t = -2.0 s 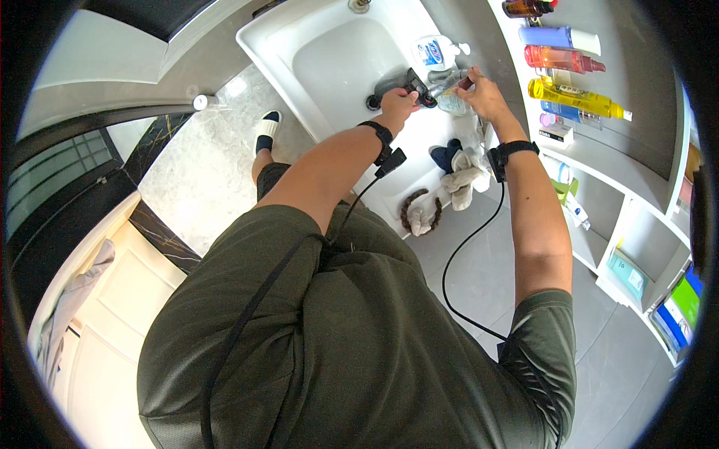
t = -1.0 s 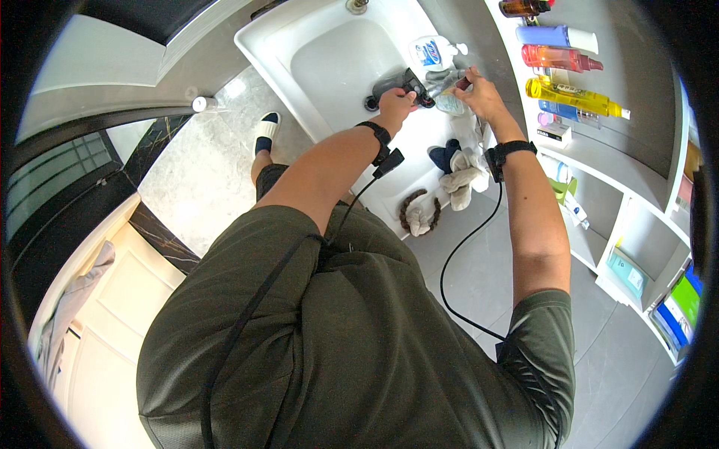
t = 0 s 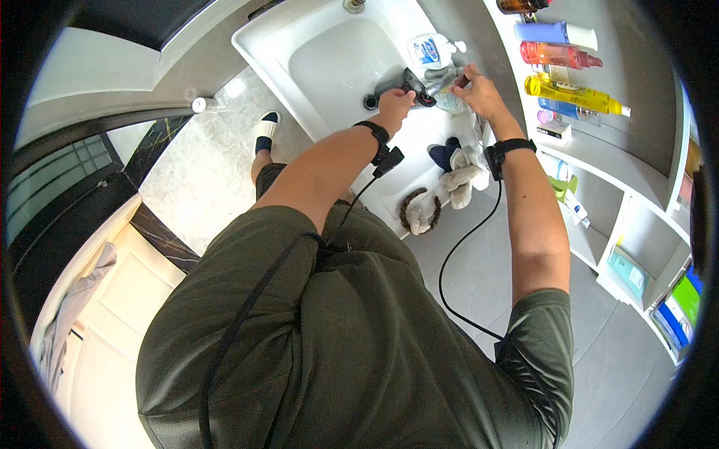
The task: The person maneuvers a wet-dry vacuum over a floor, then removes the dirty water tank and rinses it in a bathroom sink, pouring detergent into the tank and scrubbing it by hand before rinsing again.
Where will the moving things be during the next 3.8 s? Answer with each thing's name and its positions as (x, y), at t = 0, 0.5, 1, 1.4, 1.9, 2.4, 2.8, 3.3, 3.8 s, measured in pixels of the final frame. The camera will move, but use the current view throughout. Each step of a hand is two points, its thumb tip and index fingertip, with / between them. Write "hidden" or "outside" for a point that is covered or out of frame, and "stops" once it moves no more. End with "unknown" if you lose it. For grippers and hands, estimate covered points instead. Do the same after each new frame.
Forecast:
dark translucent water tank: (401, 85) (401, 84) (391, 79) (398, 75) (418, 77) (502, 108) (539, 117) (480, 102) (430, 79)
left hand: (415, 93)/(409, 96) (413, 93)/(407, 94) (401, 92)/(394, 95) (391, 72)/(385, 74) (406, 64)/(400, 69) (506, 86)/(480, 82) (555, 103)/(519, 99) (479, 68)/(465, 73) (423, 36)/(419, 47)
right hand: (453, 88)/(463, 78) (446, 93)/(464, 69) (445, 94)/(460, 72) (438, 92)/(460, 69) (438, 92)/(454, 69) (437, 97)/(457, 73) (440, 96)/(459, 73) (438, 96)/(456, 71) (437, 89)/(453, 66)

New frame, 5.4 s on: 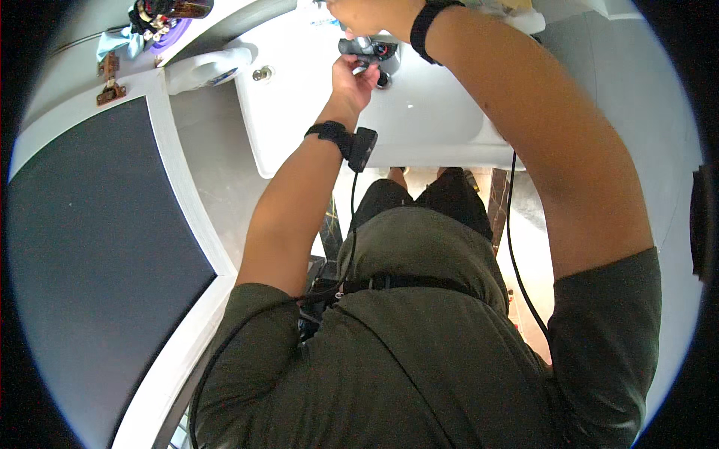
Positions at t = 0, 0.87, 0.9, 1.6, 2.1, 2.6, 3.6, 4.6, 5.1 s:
dark translucent water tank: (373, 53) (371, 50) (370, 50) (371, 48) (371, 47) (367, 48) (354, 62) (356, 92) (394, 101)
left hand: (350, 58)/(359, 60) (350, 55)/(359, 59) (349, 55)/(359, 59) (349, 53)/(360, 55) (349, 52)/(359, 55) (347, 55)/(359, 56) (338, 66)/(351, 68) (201, 131)/(294, 118) (187, 162)/(331, 119)
right hand: (351, 17)/(340, 5) (351, 26)/(345, 13) (351, 26)/(345, 13) (352, 26)/(339, 6) (357, 30)/(349, 14) (354, 27)/(346, 13) (354, 25)/(334, 2) (472, 119)/(465, 100) (491, 115)/(484, 97)

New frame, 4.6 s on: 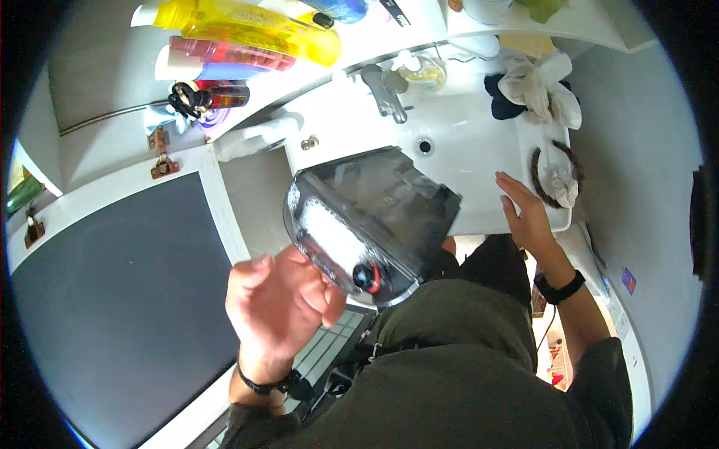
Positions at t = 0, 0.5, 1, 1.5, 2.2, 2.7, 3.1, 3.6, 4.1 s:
dark translucent water tank: (371, 222) (392, 253) (402, 250) (395, 236) (386, 223) (370, 184) (347, 189) (371, 178) (471, 149)
left hand: (243, 256)/(317, 248) (233, 302)/(340, 267) (265, 290)/(360, 272) (307, 256)/(376, 248) (334, 239)/(364, 230) (350, 221)/(350, 185) (310, 241)/(321, 224) (321, 239)/(325, 229) (387, 181)/(400, 188)
right hand: (506, 198)/(500, 179) (526, 194)/(519, 174) (531, 209)/(523, 188) (450, 315)/(447, 287) (421, 303)/(398, 247) (519, 214)/(523, 171) (522, 214)/(524, 178) (455, 254)/(437, 230) (595, 409)/(620, 387)

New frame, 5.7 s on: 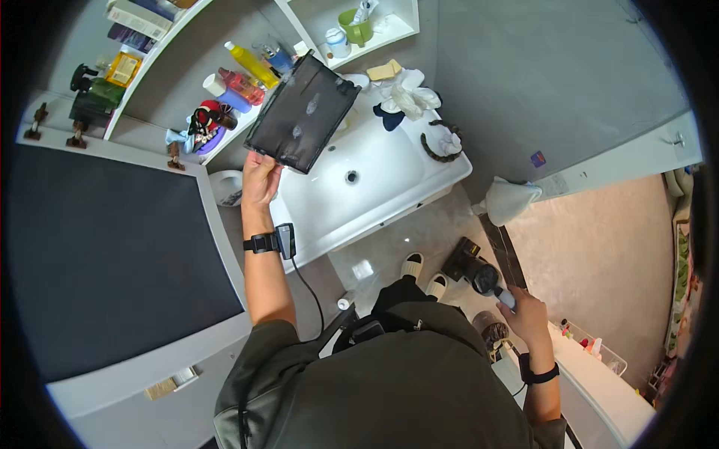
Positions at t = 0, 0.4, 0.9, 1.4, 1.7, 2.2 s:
dark translucent water tank: (303, 112) (305, 111) (309, 113) (306, 111) (306, 119) (310, 153)
wet-dry vacuum cleaner: (483, 277) (478, 275) (489, 289) (484, 289) (477, 287) (468, 289)
left hand: (270, 155)/(269, 135) (275, 153)/(273, 127) (271, 165)/(273, 130) (271, 164)/(274, 129) (282, 162)/(290, 141) (292, 187)/(295, 172)
right hand: (502, 305)/(511, 289) (506, 322)/(517, 310) (517, 322)/(527, 312) (513, 322)/(523, 311) (509, 322)/(521, 313) (506, 320)/(519, 313)

